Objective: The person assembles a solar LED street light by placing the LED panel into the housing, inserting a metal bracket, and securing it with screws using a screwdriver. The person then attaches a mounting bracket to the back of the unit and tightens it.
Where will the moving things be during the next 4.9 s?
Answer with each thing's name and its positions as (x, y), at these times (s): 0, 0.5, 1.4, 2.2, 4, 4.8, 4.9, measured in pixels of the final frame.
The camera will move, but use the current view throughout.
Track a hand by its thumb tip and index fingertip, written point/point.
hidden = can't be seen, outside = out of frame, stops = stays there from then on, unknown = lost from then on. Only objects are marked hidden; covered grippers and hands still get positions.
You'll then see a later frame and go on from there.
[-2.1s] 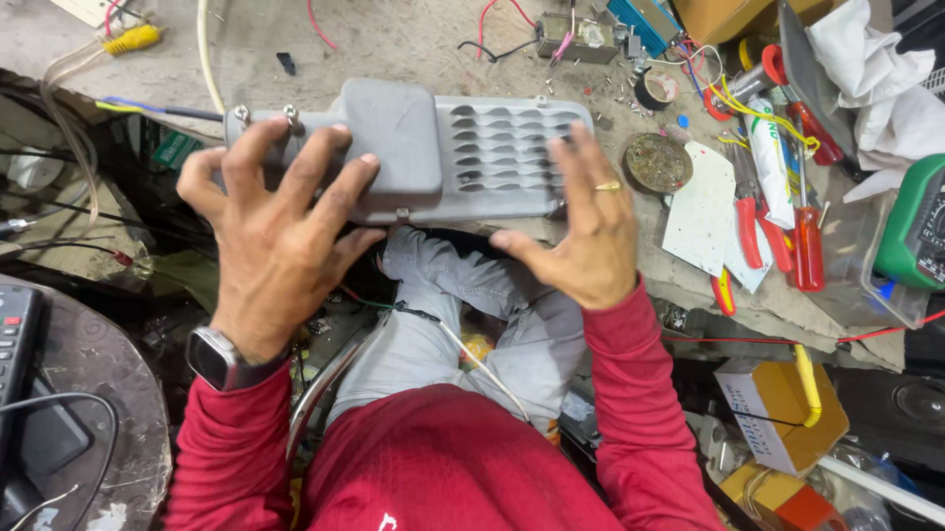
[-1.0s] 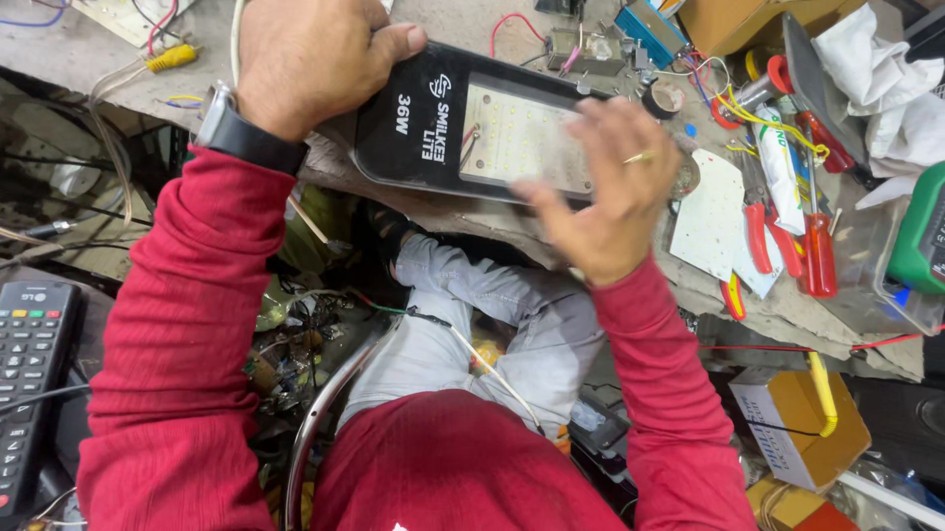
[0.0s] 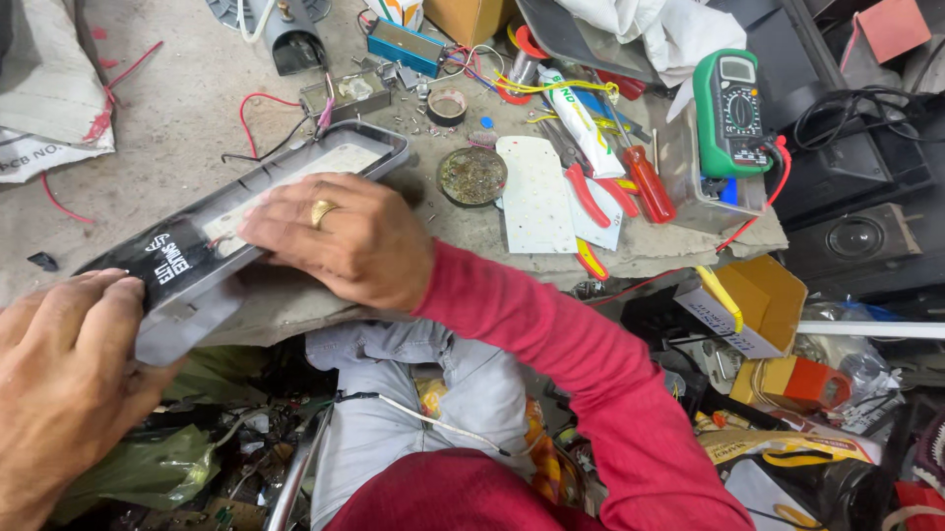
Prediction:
gray LED street light: (207, 243) (199, 284) (206, 271) (115, 328) (153, 271) (170, 286) (170, 286)
red-handled screwdriver: (635, 155) (635, 155) (635, 155) (635, 155) hidden (621, 255) (519, 330)
small metal bracket clip: hidden hidden (431, 181) (107, 253) (118, 286) (155, 288) (155, 288)
left hand: (172, 339)/(135, 278) (173, 348)/(157, 311) (180, 339)/(161, 303) (137, 379)/(55, 349) (123, 249)/(120, 228) (129, 274)/(129, 255) (128, 277)/(131, 256)
right hand: (281, 254)/(247, 224) (398, 90)/(395, 62) (442, 203)/(442, 173) (94, 230)/(128, 217) (560, 124)/(561, 92) (614, 291)/(633, 256) (516, 356)/(531, 309)

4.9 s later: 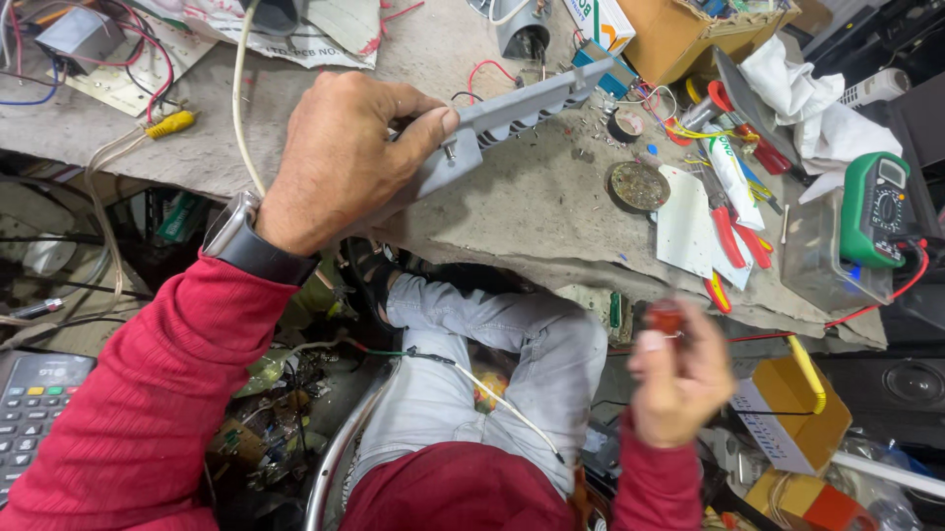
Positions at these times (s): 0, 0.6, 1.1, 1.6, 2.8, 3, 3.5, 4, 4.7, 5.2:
red-handled screwdriver: (664, 313) (493, 290) (491, 289) (522, 303) (511, 310) (507, 313) (509, 310) (499, 317) stops
right hand: (656, 333)/(684, 297) (489, 325)/(508, 291) (485, 327)/(505, 294) (533, 336)/(547, 312) (543, 320)/(498, 344) (538, 335)/(510, 337) (536, 325)/(490, 344) (524, 340)/(493, 346) (524, 344)/(494, 342) (524, 332)/(481, 345)

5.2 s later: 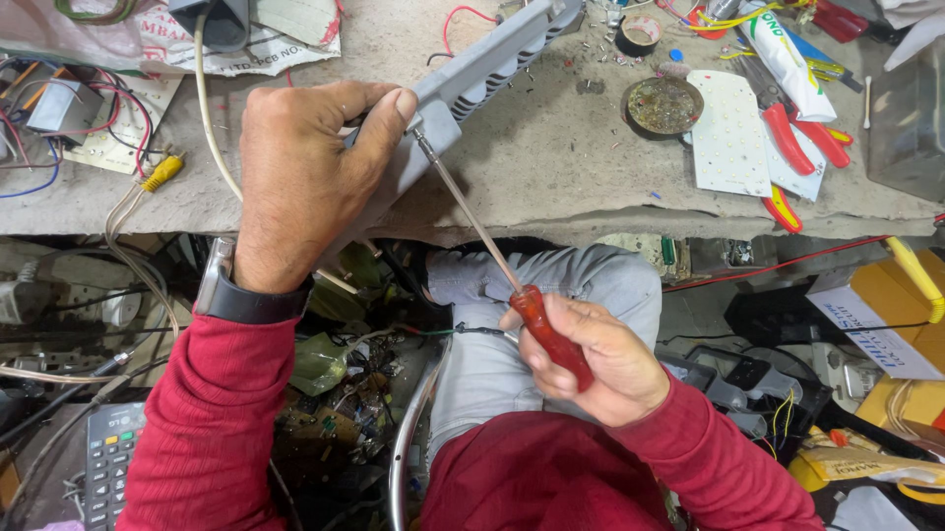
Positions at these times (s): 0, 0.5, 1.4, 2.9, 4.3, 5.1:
gray LED street light: (425, 122) (423, 124) (426, 127) (430, 122) (433, 144) (444, 149)
red-handled screwdriver: (517, 286) (526, 286) (519, 291) (528, 273) (527, 282) (536, 280)
left hand: (404, 95)/(395, 90) (405, 100)/(395, 92) (406, 100)/(395, 92) (451, 58)/(369, 104) (541, 55)/(460, 73) (551, 62)/(466, 55)
right hand: (551, 298)/(510, 319) (570, 294)/(520, 325) (556, 311)/(528, 313) (540, 322)/(544, 286) (558, 336)/(543, 299) (566, 317)/(558, 293)

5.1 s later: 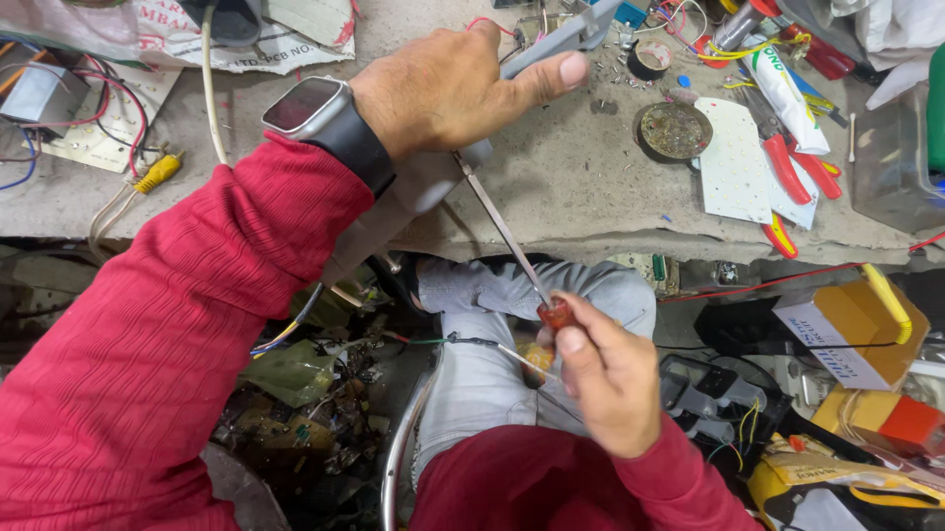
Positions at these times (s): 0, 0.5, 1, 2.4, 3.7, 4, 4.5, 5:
gray LED street light: (450, 155) (455, 156) (454, 152) (441, 125) (444, 125) (456, 113) (443, 120) (415, 122)
red-handled screwdriver: (545, 295) (546, 298) (553, 294) (522, 295) (823, 129) stops
small metal bracket clip: hidden hidden hidden hidden hidden hidden outside (585, 41)
black electrical tape roll: (648, 59) (648, 59) (648, 59) (648, 59) hidden (643, 39) (629, 54) (629, 54)
left hand: (570, 76)/(476, 61) (575, 106)/(486, 48) (530, 98)/(475, 85) (517, 89)/(486, 78) (496, 165)/(506, 83) (500, 139)/(528, 85) (523, 105)/(542, 46) (531, 79)/(559, 8)
right hand: (568, 331)/(557, 306) (561, 343)/(567, 310) (550, 345)/(553, 316) (595, 319)/(553, 319) (608, 16)/(624, 12) outside outside (578, 73)/(598, 58)

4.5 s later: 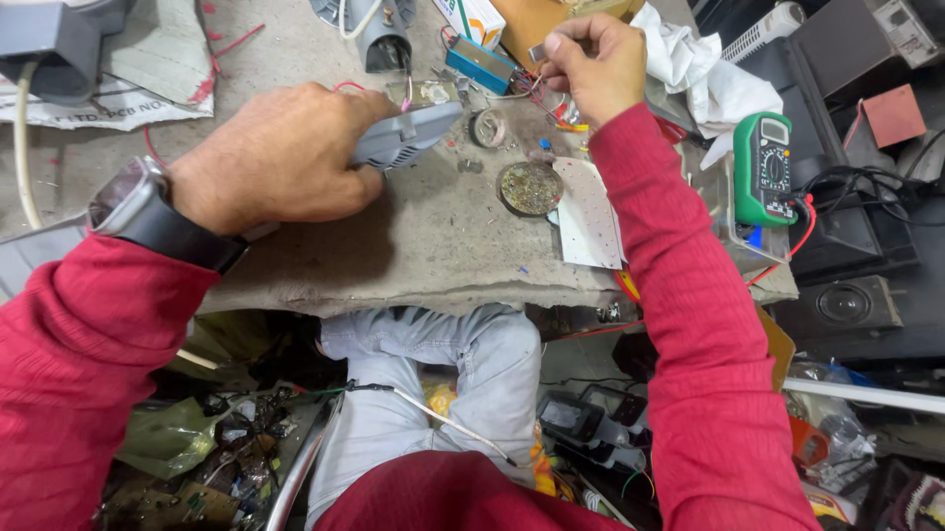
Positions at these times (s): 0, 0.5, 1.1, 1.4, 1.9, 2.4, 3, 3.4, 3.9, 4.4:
gray LED street light: (281, 192) (252, 193) (266, 193) (279, 188) (285, 190) (287, 180) (283, 174) (365, 163) (329, 160) (274, 176)
small metal bracket clip: (540, 52) (413, 119) (406, 132) (411, 141) (417, 133) (424, 127) (424, 124) (427, 122) (382, 119) (416, 116)
left hand: (364, 175)/(381, 120) (371, 151)/(391, 87) (411, 110)/(401, 107) (416, 111)/(399, 103) (419, 112)/(404, 103) (425, 108)/(410, 98) (426, 102)/(408, 92) (432, 98)/(407, 90) (395, 89)/(379, 99) (419, 158)/(425, 96)
right hand: (552, 39)/(552, 37) (413, 147)/(425, 135) (400, 156)/(413, 142) (416, 158)/(434, 152) (423, 148)/(432, 151) (431, 138)/(438, 152) (424, 141)/(436, 145) (431, 139)/(435, 143) (489, 153)/(512, 136) (680, 208)/(694, 190)

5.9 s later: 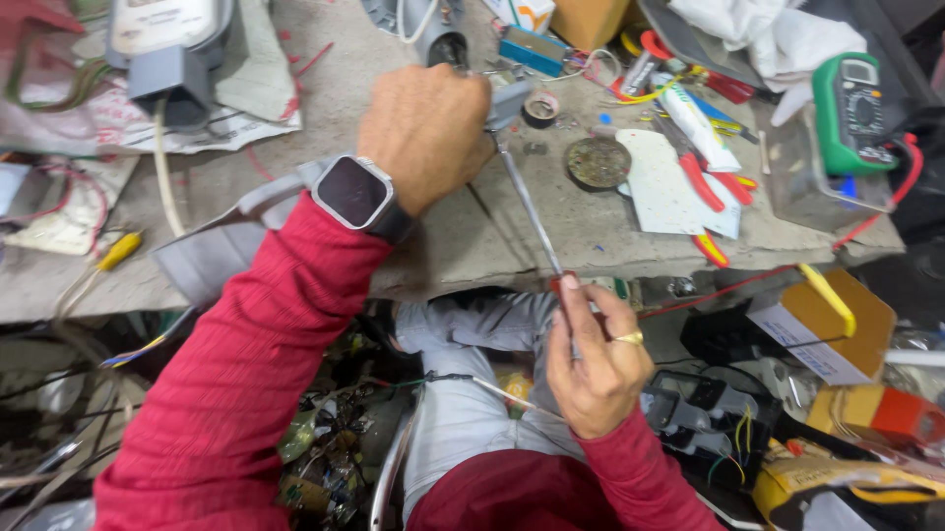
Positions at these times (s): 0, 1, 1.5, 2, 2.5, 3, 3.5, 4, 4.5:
gray LED street light: (354, 184) (361, 188) (368, 179) (372, 181) (353, 188) (361, 192) (349, 182) (376, 156) (383, 156)
red-handled screwdriver: (557, 273) (534, 284) (537, 272) (540, 271) (540, 276) (537, 290) (521, 276) (501, 270) (498, 290)
small metal bracket clip: (492, 127) (477, 127) (474, 116) (477, 108) (471, 117) (480, 132) (462, 122) hidden hidden
left hand: (477, 127)/(461, 113) (494, 99)/(460, 109) (490, 95)/(462, 100) (495, 87)/(464, 96) (495, 88)/(463, 100) (492, 97)/(452, 111) (479, 96)/(444, 108) (537, 105)/(484, 103) (558, 76)/(497, 104)
right hand: (563, 313)/(573, 281) (553, 305)/(516, 297) (557, 292)/(527, 302) (560, 300)/(540, 291) (575, 281)/(539, 311) (553, 295)/(523, 317) (524, 318)/(520, 285) (506, 302)/(514, 270) (531, 276)/(490, 316)

